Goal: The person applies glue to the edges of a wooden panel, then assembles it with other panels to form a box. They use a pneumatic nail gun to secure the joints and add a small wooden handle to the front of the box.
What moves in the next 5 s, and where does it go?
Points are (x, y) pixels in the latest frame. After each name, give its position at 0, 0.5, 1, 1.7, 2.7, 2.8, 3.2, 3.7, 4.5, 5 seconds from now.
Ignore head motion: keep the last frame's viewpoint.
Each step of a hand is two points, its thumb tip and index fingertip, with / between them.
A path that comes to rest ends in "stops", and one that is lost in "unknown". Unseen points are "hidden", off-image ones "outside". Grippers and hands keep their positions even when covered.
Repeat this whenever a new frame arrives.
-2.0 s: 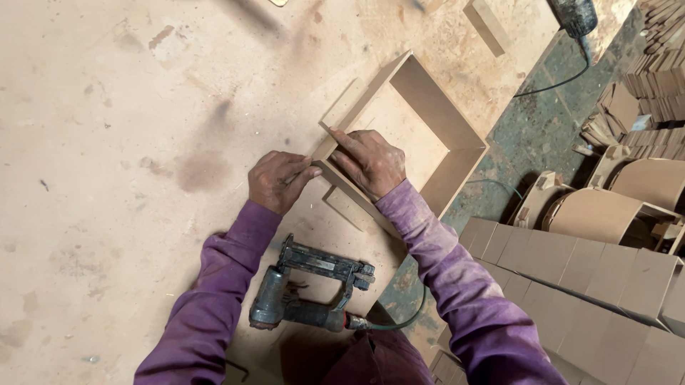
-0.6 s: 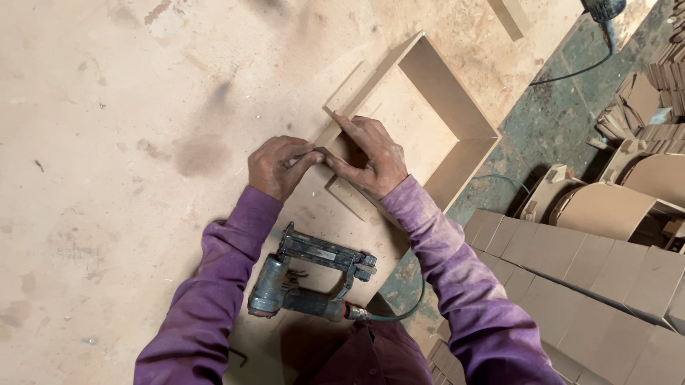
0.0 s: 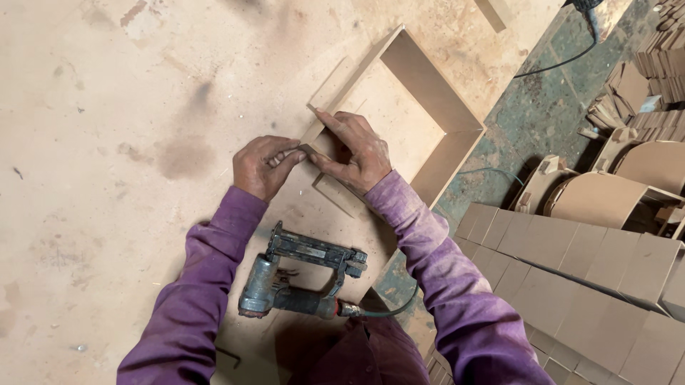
pneumatic nail gun: (295, 273) (295, 273) (295, 273) (295, 273) (295, 273) (295, 273) (298, 270) (304, 232) (300, 208) (302, 207)
left hand: (306, 152)/(300, 138) (305, 151)/(301, 138) (306, 152)/(303, 139) (314, 155)/(311, 129) (316, 153)/(310, 131) (315, 153)/(309, 131) (314, 153)/(308, 129) (316, 152)/(309, 128) (310, 144)/(311, 123) (311, 144)/(312, 123)
right hand: (314, 162)/(318, 109) (314, 162)/(318, 109) (313, 161)/(318, 108) (314, 162)/(319, 108) (322, 245)/(328, 220) (310, 307)/(307, 260) (299, 316)/(302, 261) (292, 282)/(318, 223) (284, 253)/(314, 201) (287, 254)/(315, 202)

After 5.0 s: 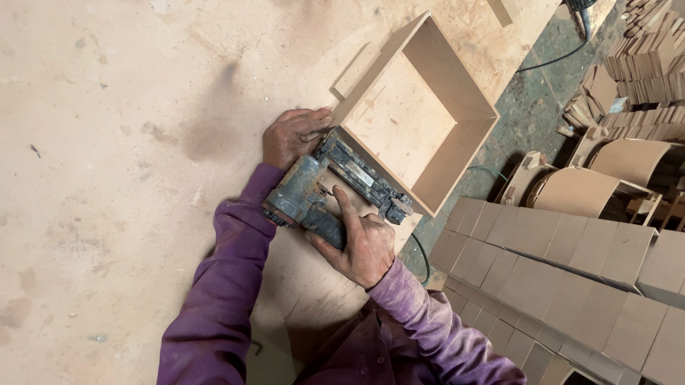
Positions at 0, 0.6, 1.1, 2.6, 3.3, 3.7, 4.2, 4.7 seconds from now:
pneumatic nail gun: (329, 190) (329, 192) (324, 209) (318, 187) (317, 188) (321, 190) (322, 189) (326, 197)
left hand: (335, 129)/(339, 107) (335, 129)/(339, 108) (316, 126)/(323, 123) (296, 110)/(298, 91) (297, 111)/(297, 92) (303, 116)/(298, 94) (308, 121)/(298, 94) (296, 110)/(296, 92)
right hand: (313, 238)/(342, 185) (315, 239)/(340, 189) (312, 250)/(335, 198) (299, 226)/(325, 181) (299, 225)/(322, 186) (306, 232)/(332, 185) (306, 229)/(332, 182) (313, 241)/(337, 195)

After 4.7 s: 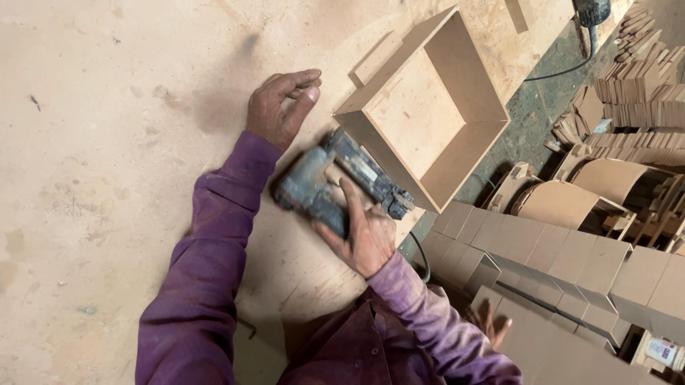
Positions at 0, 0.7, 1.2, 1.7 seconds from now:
pneumatic nail gun: (336, 184) (513, 256) (524, 13) outside
left hand: (316, 91)/(316, 73) (349, 121)/(341, 106) (337, 118)/(327, 107) (345, 119)/(281, 123)
right hand: (318, 228)/(346, 183) (530, 282)/(518, 272) (555, 1)/(523, 20) outside

